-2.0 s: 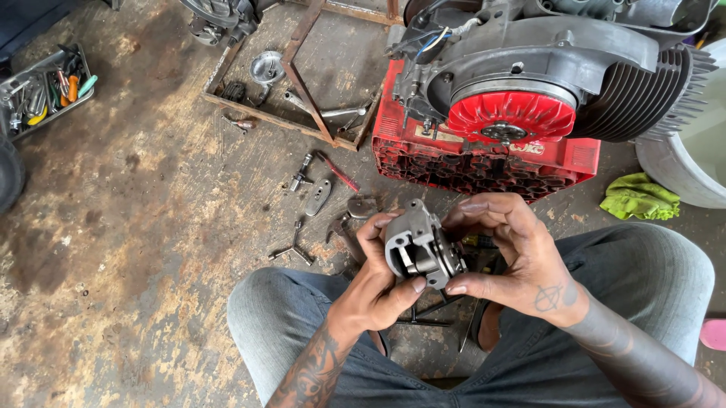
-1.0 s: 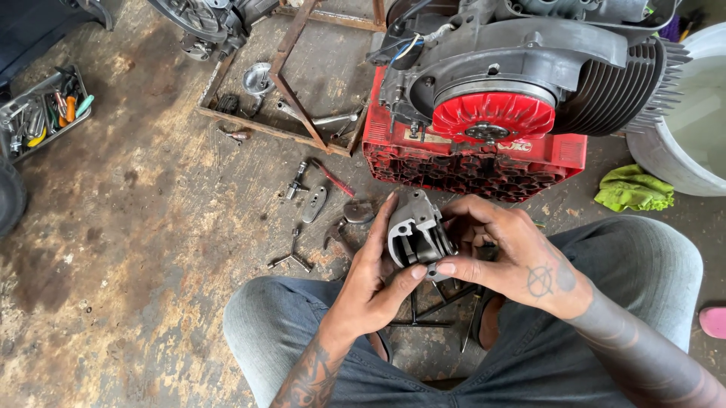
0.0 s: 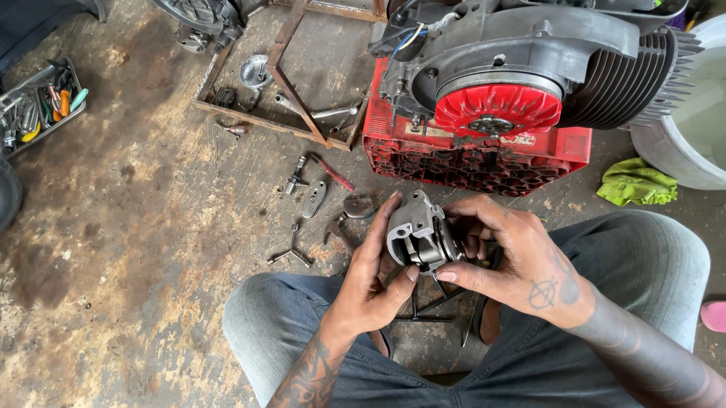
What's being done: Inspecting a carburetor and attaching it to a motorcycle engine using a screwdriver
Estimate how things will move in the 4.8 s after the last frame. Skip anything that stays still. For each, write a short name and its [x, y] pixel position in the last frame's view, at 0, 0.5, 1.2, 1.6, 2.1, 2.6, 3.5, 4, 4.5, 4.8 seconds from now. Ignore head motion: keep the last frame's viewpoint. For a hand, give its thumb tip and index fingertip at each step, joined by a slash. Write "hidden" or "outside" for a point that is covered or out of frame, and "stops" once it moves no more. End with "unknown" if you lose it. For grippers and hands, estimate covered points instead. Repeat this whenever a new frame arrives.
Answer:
grey metal carburetor-like housing with notched disc: [421, 235] [425, 237] [429, 237] [434, 243] [435, 245] [439, 241] [441, 252] [433, 257] stops
left hand: [413, 274]/[398, 199] [416, 277]/[396, 202] [420, 275]/[397, 206] [427, 281]/[402, 214] [426, 285]/[403, 216] [428, 286]/[405, 214] [453, 287]/[418, 213] [447, 285]/[415, 227] [446, 287]/[409, 226] [446, 288]/[407, 226]
right hand: [444, 279]/[447, 219] [452, 282]/[453, 205] [481, 268]/[467, 196] [484, 273]/[488, 182] [485, 273]/[483, 182] [474, 243]/[465, 174] [469, 283]/[470, 195] [474, 289]/[461, 208] [482, 291]/[458, 223] [487, 291]/[455, 222]

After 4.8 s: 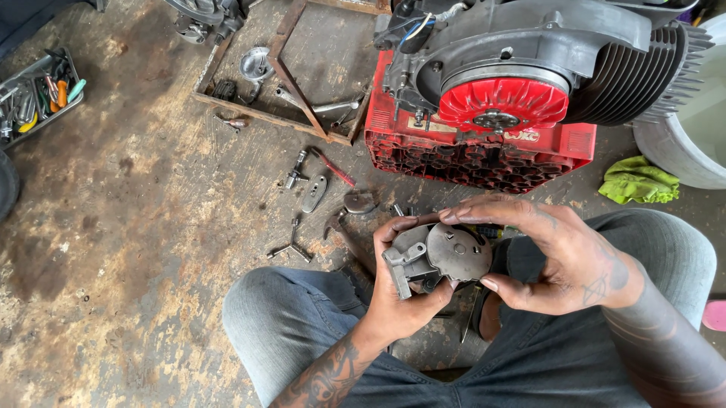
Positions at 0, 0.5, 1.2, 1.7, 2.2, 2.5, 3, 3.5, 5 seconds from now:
grey metal carburetor-like housing with notched disc: [438, 256] [449, 257] [452, 261] [441, 237] [443, 245] [446, 247] [446, 243] [445, 248] [442, 251]
left hand: [450, 283]/[412, 220] [462, 294]/[413, 220] [444, 311]/[424, 229] [434, 294]/[419, 207] [456, 279]/[426, 213] [458, 283]/[432, 217] [455, 293]/[431, 209] [395, 280]/[428, 212] [396, 286]/[424, 211]
right hand: [493, 287]/[462, 216] [508, 276]/[475, 211] [510, 273]/[478, 213] [479, 286]/[459, 175] [471, 283]/[444, 197] [472, 288]/[445, 197] [477, 276]/[450, 195] [509, 261]/[455, 186] [501, 267]/[461, 194]

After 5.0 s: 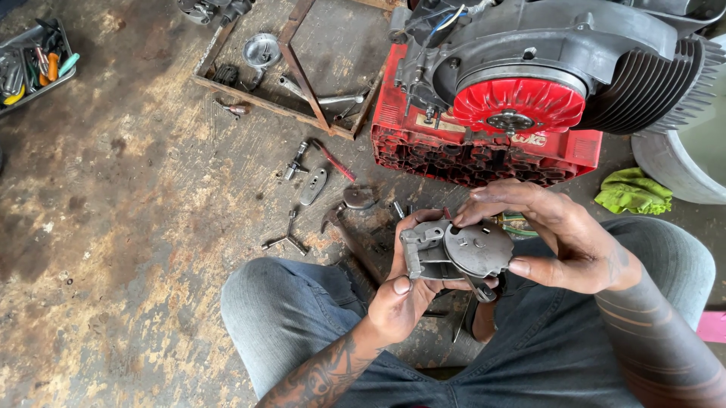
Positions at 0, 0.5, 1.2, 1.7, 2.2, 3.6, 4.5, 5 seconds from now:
grey metal carburetor-like housing with notched disc: [457, 250] [456, 247] [453, 244] [454, 251] [440, 248] [270, 178] [356, 198] [398, 218]
left hand: [411, 283]/[438, 210] [411, 279]/[442, 211] [402, 269]/[438, 207] [404, 280]/[437, 210] [420, 276]/[427, 201] [268, 192]/[269, 159] [340, 199]/[353, 177] [373, 225]/[384, 193]
right hand: [516, 269]/[481, 194] [527, 277]/[514, 190] [505, 285]/[484, 199] [506, 281]/[471, 211] [501, 290]/[472, 185] [387, 259]/[383, 238] [377, 193]/[369, 192] [456, 184]/[453, 176]

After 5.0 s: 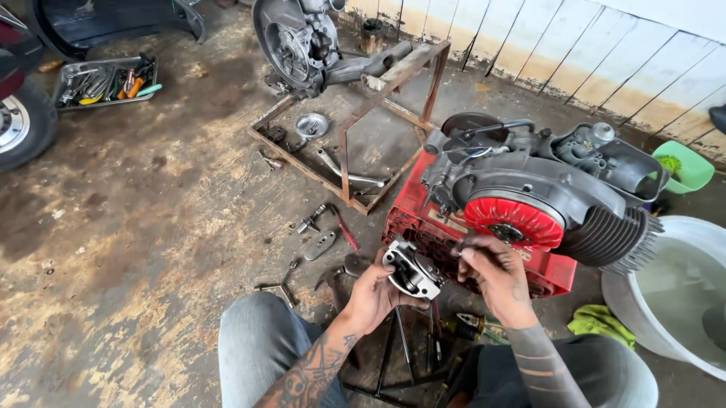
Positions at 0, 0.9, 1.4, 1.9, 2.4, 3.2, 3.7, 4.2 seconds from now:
grey metal carburetor-like housing with notched disc: [412, 270] [426, 280] [428, 286] [431, 289] [431, 295] [437, 318] [379, 263] [351, 241]
left hand: [390, 269]/[403, 246] [419, 295]/[410, 254] [431, 314]/[420, 264] [447, 327]/[418, 265] [452, 330]/[428, 273] [416, 337]/[423, 281] [340, 285]/[358, 251] [330, 267]/[340, 232]
right hand: [467, 252]/[465, 245] [449, 299]/[452, 279] [435, 303]/[436, 281] [438, 311]/[441, 295] [437, 323]/[436, 304] [499, 373]/[504, 296] [420, 274]/[424, 263] [433, 299]/[437, 296]

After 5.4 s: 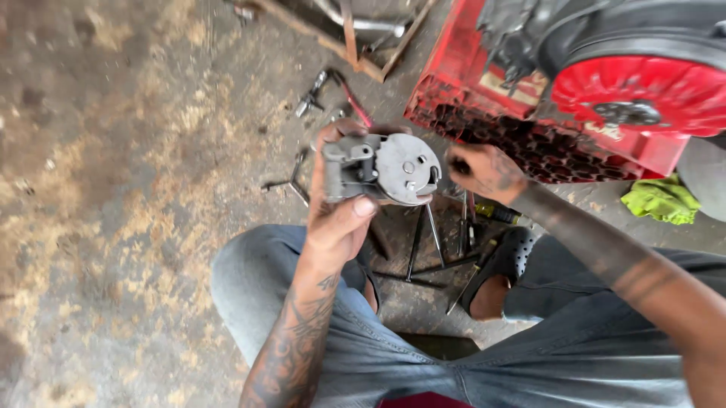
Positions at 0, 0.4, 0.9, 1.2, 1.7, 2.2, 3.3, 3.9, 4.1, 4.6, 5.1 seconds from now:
grey metal carburetor-like housing with notched disc: [382, 169] [470, 231] [512, 264] [515, 266] [513, 254] [517, 251] [512, 253] [514, 250] [515, 253] [524, 256] [531, 259]
small metal pin: hidden [535, 181] [540, 256] [537, 254] [535, 241] [531, 229] [537, 242] [522, 228] [528, 228] [536, 233] [536, 229]
left hand: [376, 206]/[360, 130] [447, 245]/[454, 177] [515, 288]/[511, 219] [522, 290]/[515, 221] [522, 270]/[511, 216] [516, 266]/[510, 220] [514, 265]/[508, 225] [514, 262]/[505, 219] [512, 268]/[503, 218] [518, 262]/[514, 225] [529, 265]/[521, 229]
right hand: [455, 173]/[454, 161] [544, 181]/[541, 171] [556, 256]/[554, 252] [560, 255]/[553, 255] [553, 244]/[548, 237] [547, 234]/[547, 223] [549, 243]/[549, 240] [531, 237]/[539, 225] [535, 236]/[542, 223] [546, 240]/[552, 233] [546, 239]/[550, 230]

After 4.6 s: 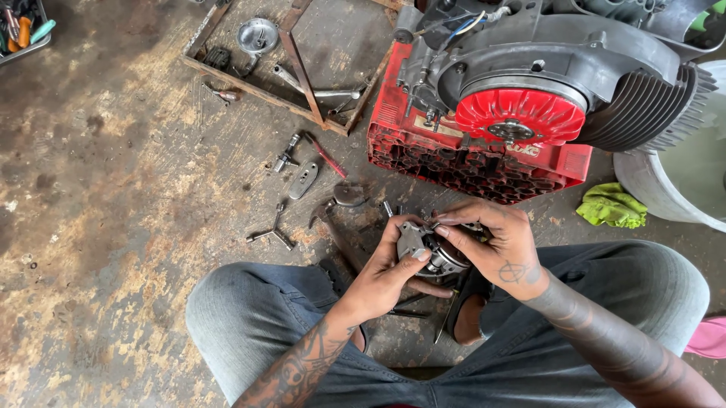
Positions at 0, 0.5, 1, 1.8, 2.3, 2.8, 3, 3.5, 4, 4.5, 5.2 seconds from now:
grey metal carburetor-like housing with notched disc: [432, 248] [437, 250] [438, 254] [437, 264] [438, 271] [426, 263] [416, 253] [410, 247] [393, 238] [393, 233] [367, 212]
small metal pin: [432, 226] [437, 225] [440, 229] [439, 246] [442, 257] hidden hidden hidden hidden hidden hidden
left hand: [424, 250]/[426, 225] [432, 252]/[431, 229] [428, 255]/[430, 231] [437, 273]/[435, 239] [439, 283]/[434, 240] [425, 273]/[427, 236] [408, 260]/[413, 225] [404, 258]/[409, 222] [388, 249]/[395, 213] [379, 246]/[386, 210] [367, 222]/[366, 197]
right hand: [441, 230]/[443, 224] [445, 232]/[448, 225] [446, 235]/[451, 228] [451, 248]/[451, 244] [455, 254]/[452, 253] [445, 248]/[444, 246] [439, 239]/[438, 236] [424, 226]/[430, 236] [415, 225]/[411, 222] [410, 226]/[400, 218] [420, 176]/[420, 190]

